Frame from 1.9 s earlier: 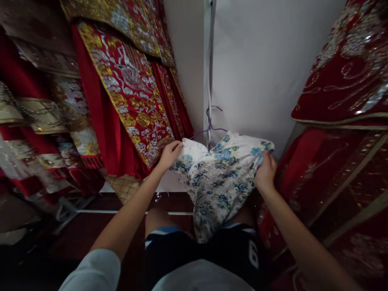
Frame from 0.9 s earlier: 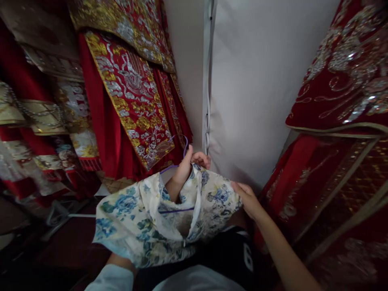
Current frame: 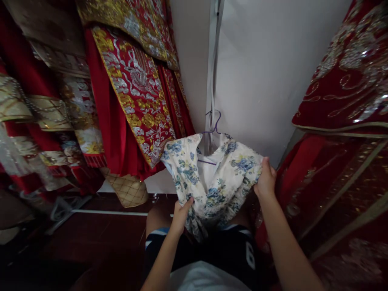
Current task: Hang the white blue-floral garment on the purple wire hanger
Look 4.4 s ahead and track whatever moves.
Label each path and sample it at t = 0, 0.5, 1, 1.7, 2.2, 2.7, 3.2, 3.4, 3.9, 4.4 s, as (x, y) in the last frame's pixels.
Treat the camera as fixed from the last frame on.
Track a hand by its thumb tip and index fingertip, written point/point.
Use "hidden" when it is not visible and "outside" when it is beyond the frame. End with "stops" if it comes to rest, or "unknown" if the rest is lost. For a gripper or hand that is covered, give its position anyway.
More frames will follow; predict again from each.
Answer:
white blue-floral garment: (209, 184) (206, 183) (203, 184) (212, 175) (214, 180) (208, 181) (213, 188) (216, 191) (215, 222) (233, 200)
left hand: (193, 198)/(193, 193) (199, 208)/(197, 202) (190, 206)/(178, 196) (215, 210)/(221, 210) (210, 166)/(211, 155) (176, 135)/(178, 137) (181, 176)/(181, 179) (192, 175)/(192, 177) (219, 185)/(221, 185) (201, 212)/(197, 209)
right hand: (265, 157)/(258, 162) (236, 194)/(234, 195) (216, 195)/(217, 204) (217, 154)/(218, 159) (221, 148)/(221, 154) (217, 169)/(217, 175) (228, 186)/(229, 192) (231, 188)/(233, 191) (211, 204)/(208, 196) unknown

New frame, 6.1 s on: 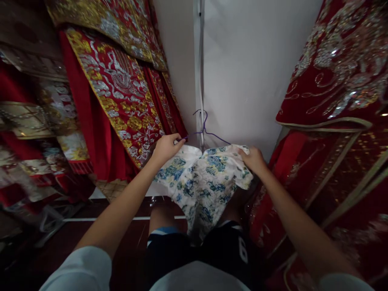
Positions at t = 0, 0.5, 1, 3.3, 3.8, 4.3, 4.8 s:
white blue-floral garment: (203, 182) (210, 180) (206, 183) hidden (198, 180) (195, 183) (188, 187)
left hand: (184, 140)/(181, 142) (185, 140)/(182, 147) (171, 147)/(170, 155) unknown

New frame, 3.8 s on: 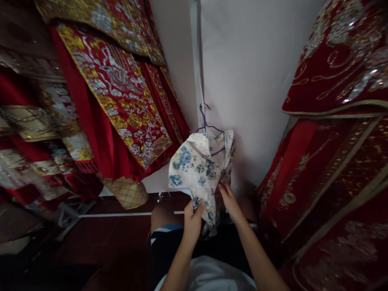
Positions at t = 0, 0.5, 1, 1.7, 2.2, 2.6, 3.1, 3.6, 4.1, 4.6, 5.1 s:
white blue-floral garment: (201, 176) (199, 180) (191, 184) (199, 175) (203, 174) (202, 180) (197, 176) (202, 193) (207, 221) (215, 194) (199, 179)
right hand: (219, 187)/(218, 186) (212, 185)/(213, 189) (214, 194)/(216, 201) (208, 167)/(207, 174) (204, 140)/(204, 145) (204, 145)/(204, 150) (209, 174)/(209, 179) (213, 199)/(215, 205) (208, 203)/(204, 200) (233, 165)/(236, 163) (219, 150)/(220, 155)

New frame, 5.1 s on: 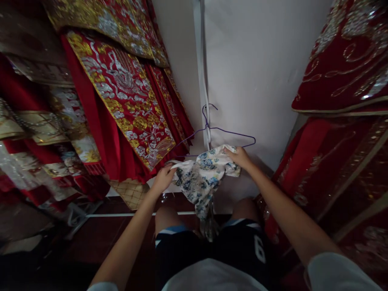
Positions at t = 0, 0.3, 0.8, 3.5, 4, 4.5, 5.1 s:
white blue-floral garment: (204, 179) (211, 178) (208, 181) (212, 182) (167, 227) (212, 179) (212, 183)
purple wire hanger: (209, 140) (212, 139) (210, 141) (183, 146) (200, 141) (220, 134) (210, 135)
left hand: (177, 168)/(178, 173) (181, 163)/(182, 167) (179, 159)/(176, 166) (183, 164)/(183, 161) unknown
right hand: (224, 150)/(226, 155) (230, 150)/(235, 155) (229, 154)/(233, 159) (249, 143)/(240, 142) (219, 174)/(217, 177) (275, 148)/(272, 150) (276, 168)/(275, 166)

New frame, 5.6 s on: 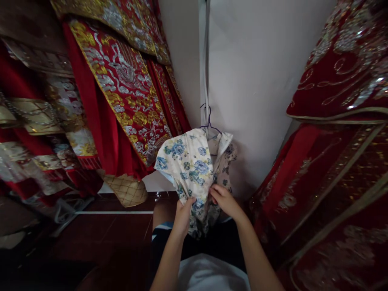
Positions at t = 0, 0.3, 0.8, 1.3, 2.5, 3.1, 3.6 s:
white blue-floral garment: (197, 176) (199, 176) (204, 172) (208, 171) (208, 183) (208, 219) (218, 195)
left hand: (196, 198)/(193, 192) (189, 199)/(179, 192) (211, 201)/(215, 205) (216, 215)/(224, 212) unknown
right hand: (208, 189)/(212, 197) (216, 191)/(216, 198) (212, 190)/(209, 196) (210, 137)/(208, 141) (224, 175)/(223, 178) (204, 196)/(198, 196) (237, 159)/(240, 159)

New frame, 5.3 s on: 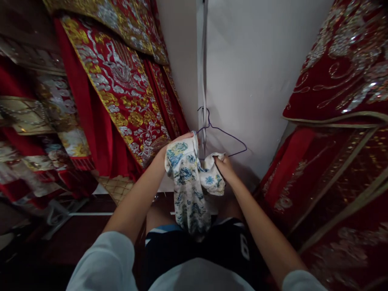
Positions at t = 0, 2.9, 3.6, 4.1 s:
white blue-floral garment: (191, 182) hidden (205, 183) (196, 179)
right hand: (213, 156)/(212, 161) (258, 282)/(208, 204) (221, 186)/(219, 192) (206, 191)/(209, 196)

